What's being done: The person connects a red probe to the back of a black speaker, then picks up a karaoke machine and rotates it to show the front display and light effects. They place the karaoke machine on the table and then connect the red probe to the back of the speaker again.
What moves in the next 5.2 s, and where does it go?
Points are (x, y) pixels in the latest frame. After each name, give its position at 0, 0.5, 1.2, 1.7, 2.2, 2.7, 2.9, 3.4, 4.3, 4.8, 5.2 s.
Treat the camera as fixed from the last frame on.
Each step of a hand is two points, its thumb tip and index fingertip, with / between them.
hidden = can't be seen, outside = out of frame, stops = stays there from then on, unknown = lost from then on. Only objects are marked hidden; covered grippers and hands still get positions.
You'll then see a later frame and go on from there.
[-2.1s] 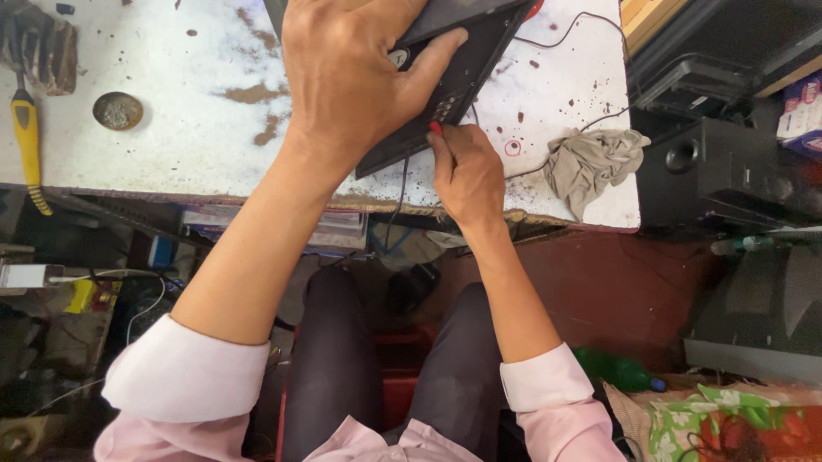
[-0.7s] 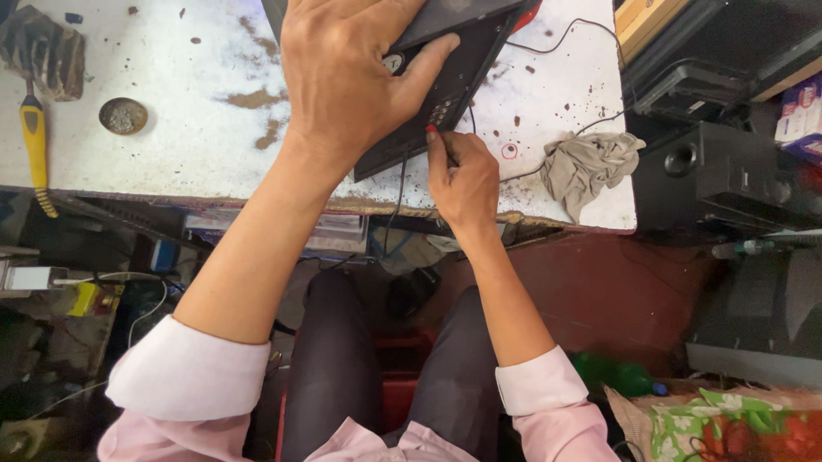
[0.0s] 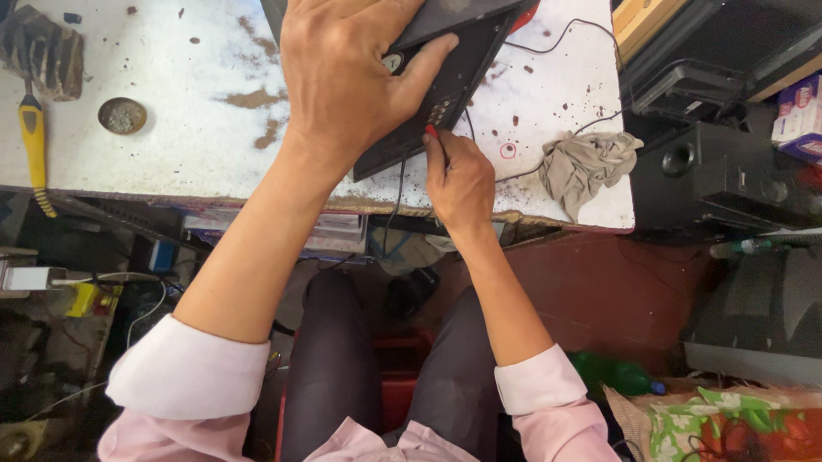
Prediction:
left hand: (429, 49)/(421, 2) (430, 52)/outside (437, 47)/outside (447, 33)/outside (448, 34)/outside (450, 34)/outside (453, 33)/outside stops
right hand: (428, 137)/(432, 134) (441, 150)/(443, 142) (450, 150)/(448, 145) (447, 144)/(446, 140) (445, 142)/(443, 132) (446, 143)/(444, 137) (444, 143)/(443, 132) (442, 133)/(440, 146) (439, 127)/(433, 143) (440, 139)/(445, 141) (440, 142)/(447, 141)

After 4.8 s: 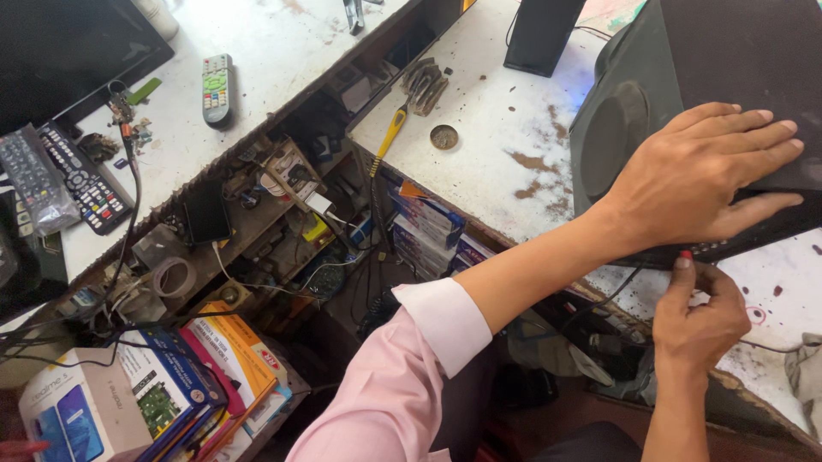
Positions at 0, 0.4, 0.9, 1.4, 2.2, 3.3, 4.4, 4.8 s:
audio cable with red and black plugs: (686, 255) (686, 258) (685, 256) (682, 262) (679, 274) (685, 283) (685, 273) (688, 271)
left hand: (791, 198)/(793, 142) (790, 198)/(795, 141) (778, 196)/(788, 137) (780, 207)/(781, 152) (763, 208)/(788, 164) (753, 211)/(783, 174) (763, 217)/(785, 178) (765, 213)/(793, 174)
right hand: (687, 271)/(688, 275) (687, 274)/(693, 277) (683, 265)/(679, 268) (679, 267)/(682, 268) (663, 271)/(689, 271) (681, 282)/(681, 283) (680, 269)/(680, 281) (685, 269)/(681, 282)

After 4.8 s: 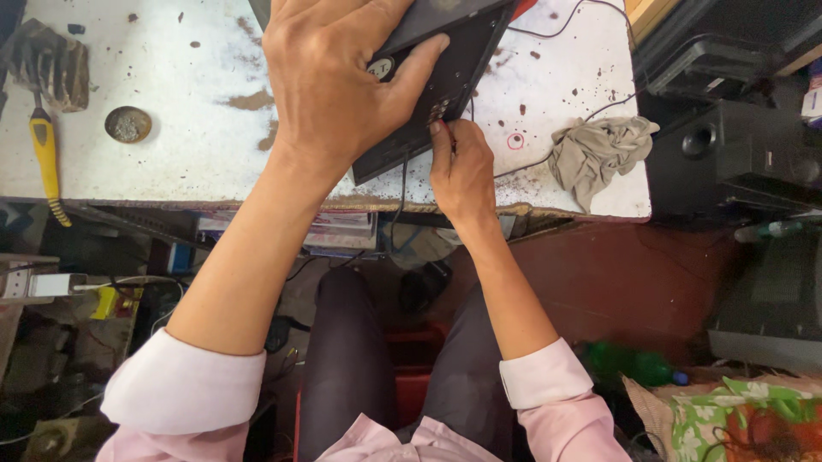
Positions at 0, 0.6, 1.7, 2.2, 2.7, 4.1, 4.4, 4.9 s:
left hand: (427, 42)/outside (438, 30)/outside (442, 37)/outside (425, 44)/(399, 27) (446, 40)/(416, 28) (437, 30)/outside (427, 40)/outside (417, 43)/outside
right hand: (438, 125)/(443, 137) (440, 120)/(440, 125) (444, 123)/(443, 133) (474, 135)/(474, 133) (461, 207)/(456, 190) (443, 124)/(452, 125) (437, 133)/(447, 133) (438, 127)/(445, 139)

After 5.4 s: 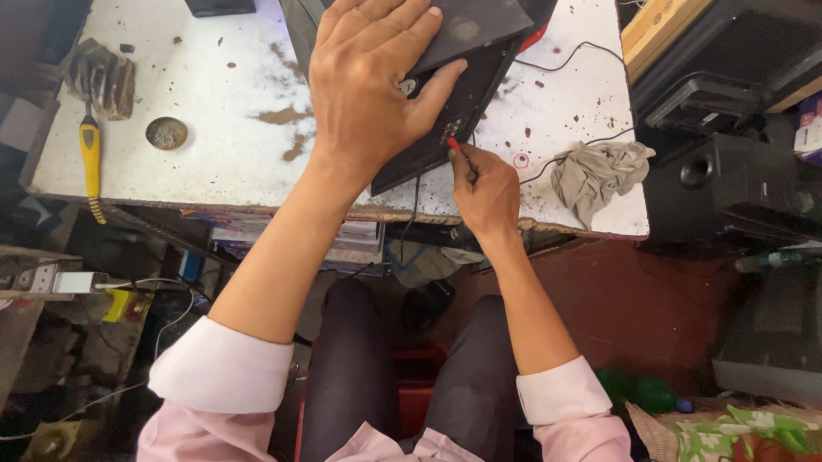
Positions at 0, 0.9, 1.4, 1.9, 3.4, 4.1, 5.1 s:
right hand: (454, 151)/(457, 153) (477, 175)/(476, 156) (493, 162)/(487, 146) (489, 163)/(483, 130) (444, 166)/(448, 164) (444, 161)/(445, 159) (448, 166)/(450, 157)

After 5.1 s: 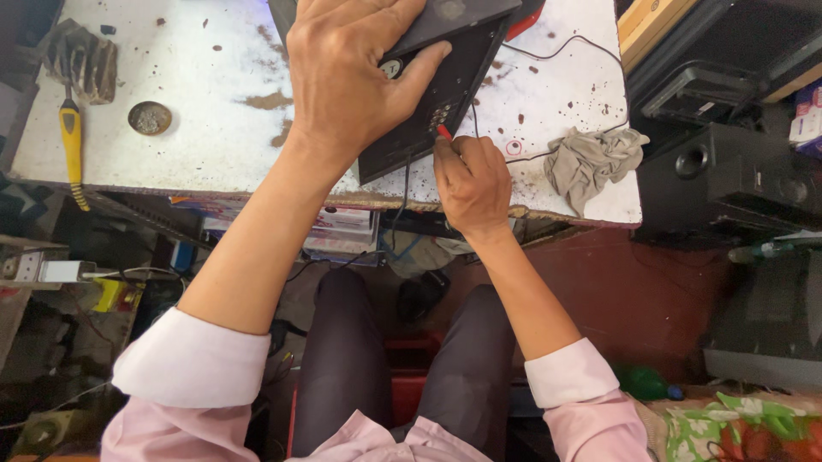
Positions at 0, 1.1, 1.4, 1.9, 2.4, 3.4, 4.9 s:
right hand: (437, 151)/(439, 141) (447, 170)/(448, 165) (456, 147)/(460, 136) (453, 140)/(455, 132) (451, 138)/(453, 130) (449, 136)/(457, 130) (504, 209)/(500, 205)

